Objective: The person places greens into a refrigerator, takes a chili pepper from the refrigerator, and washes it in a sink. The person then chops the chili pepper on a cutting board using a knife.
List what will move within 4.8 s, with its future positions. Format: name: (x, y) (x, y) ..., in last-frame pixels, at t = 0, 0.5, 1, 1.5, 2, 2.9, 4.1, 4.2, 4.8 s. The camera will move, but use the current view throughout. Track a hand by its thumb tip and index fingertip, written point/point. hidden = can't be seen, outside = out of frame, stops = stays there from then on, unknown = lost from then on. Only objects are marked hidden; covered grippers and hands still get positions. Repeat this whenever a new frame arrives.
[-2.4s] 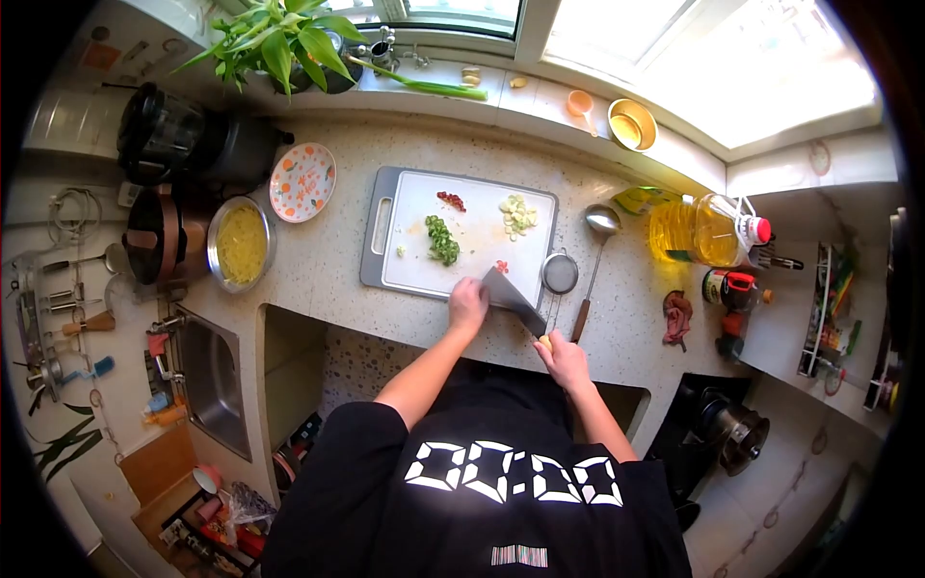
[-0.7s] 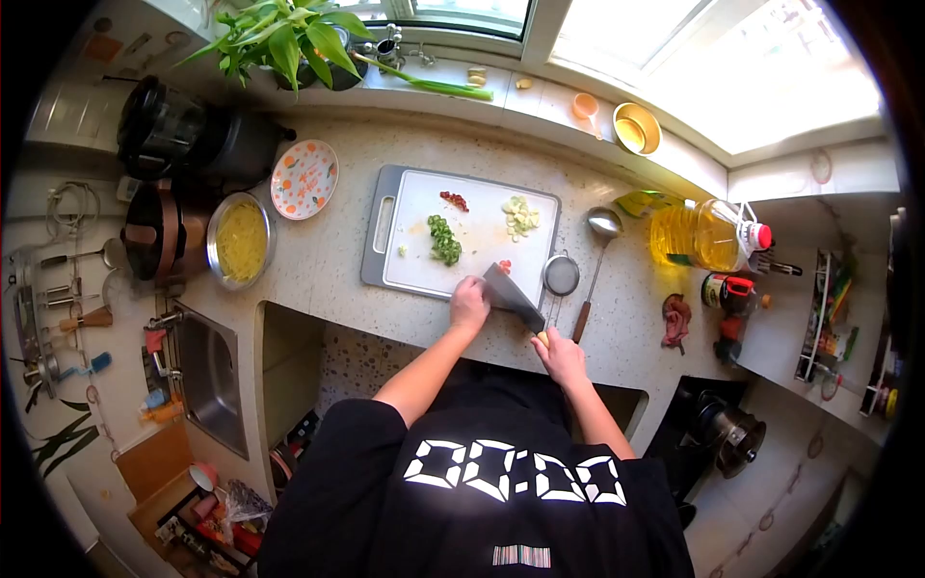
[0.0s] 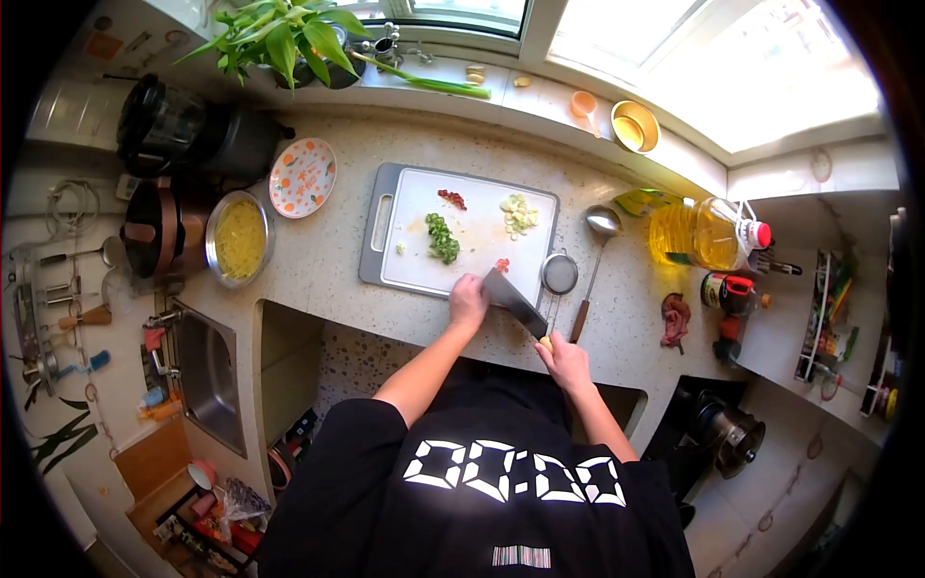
cleaver with yellow handle: (517, 305) (513, 302) (515, 274) (513, 302) stops
small piece of raw meat: (500, 266) (501, 265) (487, 284) hidden hidden (489, 283) hidden hidden (490, 284)
right hand: (536, 346)/(553, 345) (531, 344)/(548, 344) (527, 314)/(545, 316) (530, 345)/(548, 343) (532, 345)/(549, 345) (533, 338)/(546, 341) (521, 340)/(539, 342) (522, 340)/(539, 344) (529, 343)/(542, 349)

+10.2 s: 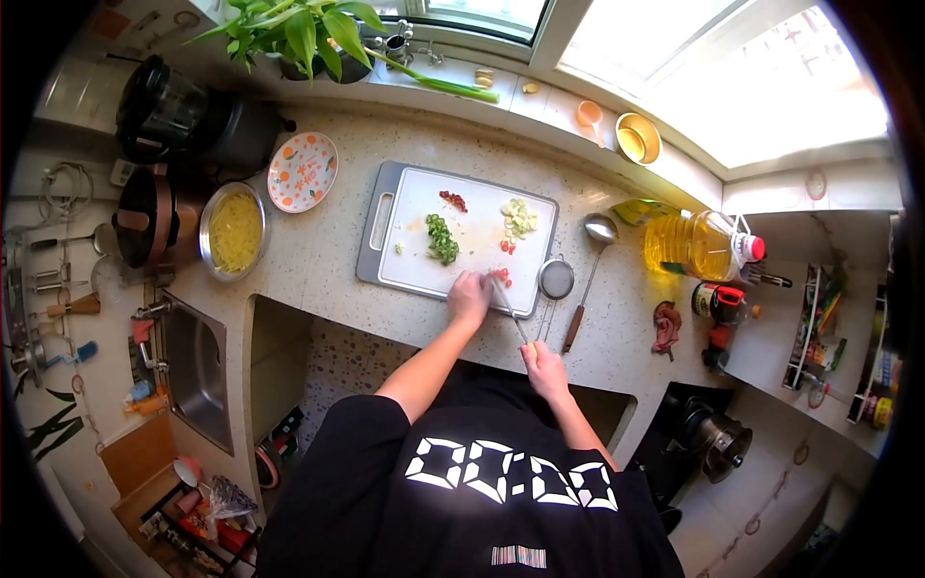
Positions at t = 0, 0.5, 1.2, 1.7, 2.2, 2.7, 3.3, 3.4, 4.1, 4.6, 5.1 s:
cleaver with yellow handle: (509, 308) (505, 304) (502, 298) (504, 298) (508, 305) (504, 302) (500, 289) (503, 291) (505, 304) stops

